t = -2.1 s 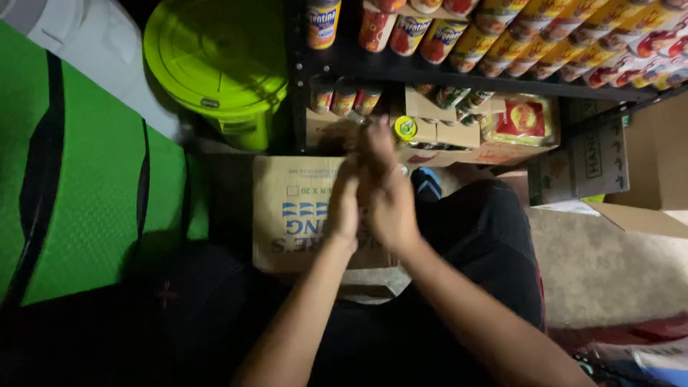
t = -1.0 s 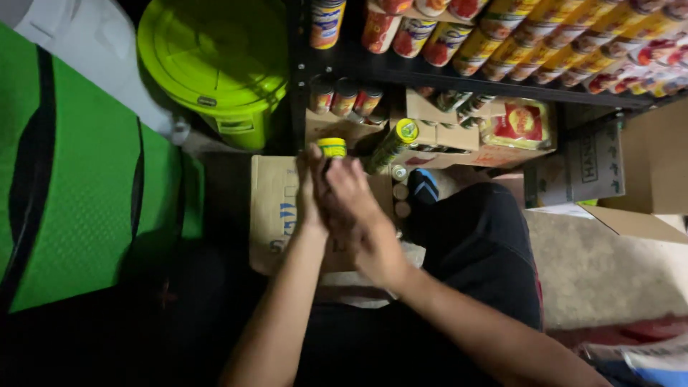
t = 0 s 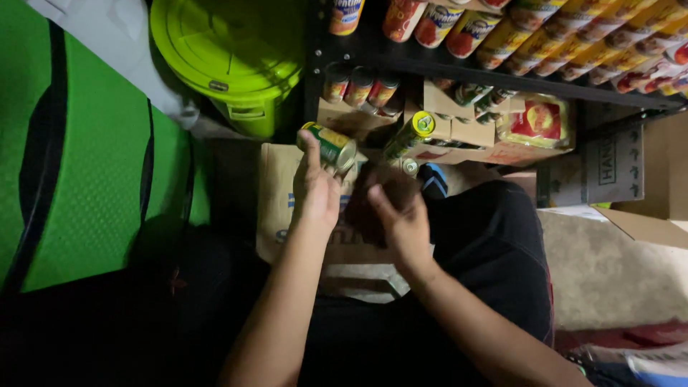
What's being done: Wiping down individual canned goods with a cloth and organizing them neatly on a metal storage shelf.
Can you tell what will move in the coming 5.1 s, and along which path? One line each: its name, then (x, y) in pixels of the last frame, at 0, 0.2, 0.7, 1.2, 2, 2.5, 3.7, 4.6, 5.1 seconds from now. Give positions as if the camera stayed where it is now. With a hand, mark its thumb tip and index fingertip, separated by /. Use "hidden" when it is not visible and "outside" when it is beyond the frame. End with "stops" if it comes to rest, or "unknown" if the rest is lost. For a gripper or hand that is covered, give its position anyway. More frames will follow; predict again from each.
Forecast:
green and yellow Mega sardine can: (328, 146) (341, 154) (327, 157) (330, 142) (343, 150) (346, 146) (357, 155) outside outside
dark brown cloth: (376, 200) (372, 167) (345, 180) (371, 202) (371, 182) (373, 194) (341, 220) stops
left hand: (306, 130)/(327, 133) (336, 140)/(351, 153) (309, 135)/(341, 146) (326, 133)/(322, 132) (357, 169)/(360, 123) (354, 156)/(348, 119) (379, 160)/(340, 147) outside outside
right hand: (367, 190)/(380, 174) (366, 169)/(380, 142) (347, 191)/(336, 170) (360, 207)/(360, 175) (357, 192)/(357, 150) (368, 191)/(369, 181) (350, 199)/(370, 154) outside outside

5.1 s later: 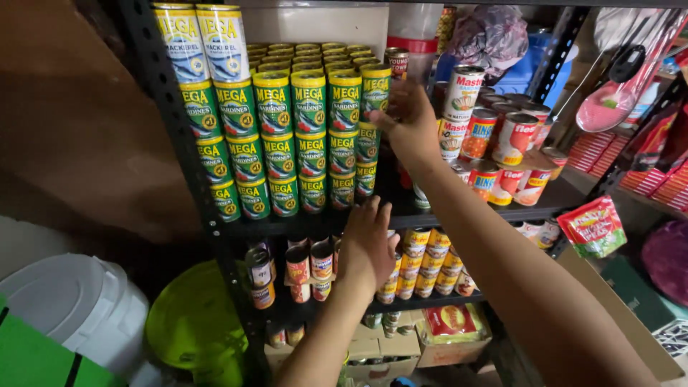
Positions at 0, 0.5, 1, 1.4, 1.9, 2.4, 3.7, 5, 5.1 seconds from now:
green and yellow Mega sardine can: (331, 338) (331, 338) (331, 338) (331, 338) (331, 338) (331, 338) (256, 357) (275, 367) (275, 365)
dark brown cloth: outside outside outside outside outside outside outside (276, 338) (274, 337)
left hand: (396, 237)/(387, 205) (390, 231)/(387, 204) (387, 234)/(387, 206) (388, 236)/(386, 207) (373, 261)/(376, 226) outside/(272, 385) (261, 344)/(275, 352) (284, 349)/(299, 340) (284, 349)/(298, 338)
right hand: (367, 113)/(390, 89) (363, 119)/(381, 103) (360, 119)/(378, 109) (368, 126)/(374, 109) (389, 140)/(410, 111) (364, 366)/(369, 336) outside (275, 358)/(278, 324) (270, 359)/(277, 323)

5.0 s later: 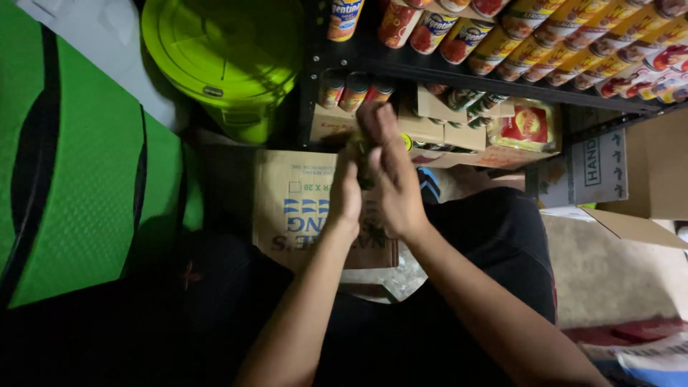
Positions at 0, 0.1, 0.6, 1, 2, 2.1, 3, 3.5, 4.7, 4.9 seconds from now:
green and yellow Mega sardine can: (363, 161) (363, 160) (356, 154) (361, 155) (347, 155) (341, 150) (342, 145) (360, 140) (366, 164) (364, 165)
dark brown cloth: (373, 127) (370, 125) (362, 138) (369, 133) (363, 172) (364, 199) (364, 169) (402, 187) (391, 190) (398, 191)
left hand: (350, 144)/(356, 138) (350, 144)/(356, 136) (349, 146)/(357, 136) (354, 130)/(356, 130) (321, 135)/(331, 143) (314, 128)/(325, 136) (334, 138)/(349, 143) (380, 155)/(358, 112) (375, 181)/(378, 141) (364, 178)/(372, 142)
right hand: (372, 151)/(379, 109) (363, 151)/(379, 108) (358, 172)/(369, 121) (371, 168)/(378, 118) (361, 189)/(374, 147) (367, 192)/(376, 170) (384, 195)/(365, 147) (405, 175)/(409, 165) (385, 182)/(383, 176) (385, 164)/(394, 159)

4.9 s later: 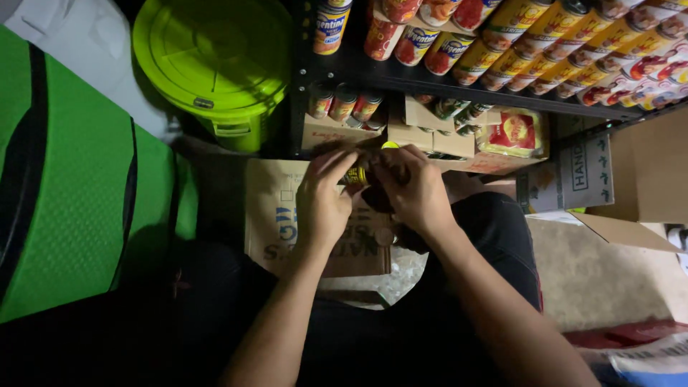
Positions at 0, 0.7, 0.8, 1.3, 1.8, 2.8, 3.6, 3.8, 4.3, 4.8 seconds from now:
green and yellow Mega sardine can: (354, 174) (305, 156) (305, 155) (370, 171) (529, 125) outside outside outside hidden hidden
green and yellow Mega sardine can: (389, 147) (389, 147) (389, 147) (389, 147) (389, 147) (389, 147) (389, 147) (389, 147) (391, 162) (386, 168)
dark brown cloth: (387, 199) (333, 236) (333, 236) (338, 241) stops
left hand: (355, 187)/(361, 152) (337, 160)/(284, 139) (338, 160)/(286, 140) (394, 183)/(349, 151) (537, 137)/(493, 91) outside (490, 44)/outside (354, 151)/(360, 132) (349, 196)/(351, 184) (383, 194)/(357, 167)
right hand: (375, 172)/(383, 167) (351, 234)/(349, 220) (349, 232)/(345, 215) (375, 202)/(376, 168) (492, 169)/(509, 125) outside outside (467, 136)/(470, 128) (377, 181)/(398, 142) (385, 171)/(389, 147)

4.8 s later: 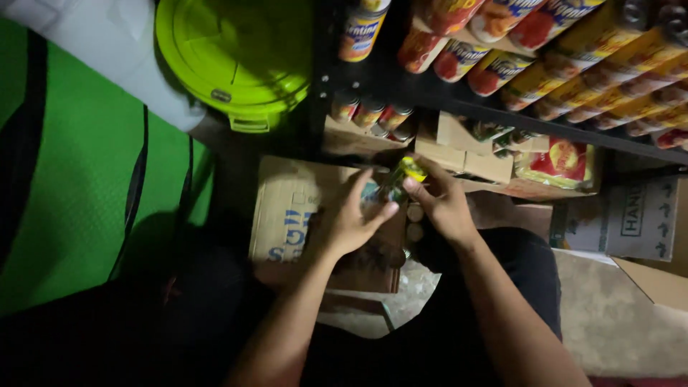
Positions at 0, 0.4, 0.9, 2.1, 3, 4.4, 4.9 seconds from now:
green and yellow Mega sardine can: (404, 181) (302, 158) (322, 161) (369, 182) (375, 186) (341, 165) (353, 155)
dark brown cloth: (339, 245) (339, 245) (349, 242) (384, 156) (400, 167) (356, 214) (372, 237)
left hand: (396, 208)/(373, 173) (318, 150)/(301, 152) (329, 152)/(319, 157) (352, 156)/(356, 152) (350, 168)/(361, 166) (343, 161)/(356, 165) (360, 159)/(341, 147)
right hand: (402, 183)/(411, 156) (355, 233)/(352, 215) (375, 227)/(367, 223) (373, 175)/(381, 129) (384, 186)/(388, 171) (361, 247)/(359, 178) (394, 249)/(397, 204)

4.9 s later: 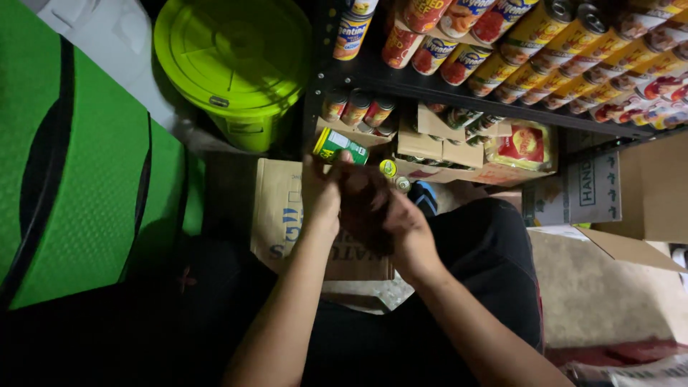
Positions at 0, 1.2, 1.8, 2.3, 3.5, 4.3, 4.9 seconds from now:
green and yellow Mega sardine can: (341, 148) (355, 173) (334, 152) (328, 155) outside outside hidden
dark brown cloth: (365, 206) (383, 189) (379, 189) (348, 222) hidden hidden (343, 221)
left hand: (347, 151)/(329, 144) (367, 183)/(357, 154) (359, 160)/(322, 133) (349, 148)/(311, 138) outside outside (323, 156)/(323, 146)
right hand: (384, 226)/(383, 187) (406, 200)/(379, 153) (396, 178)/(388, 178) (383, 213)/(375, 211) outside outside (369, 169)/(369, 153)

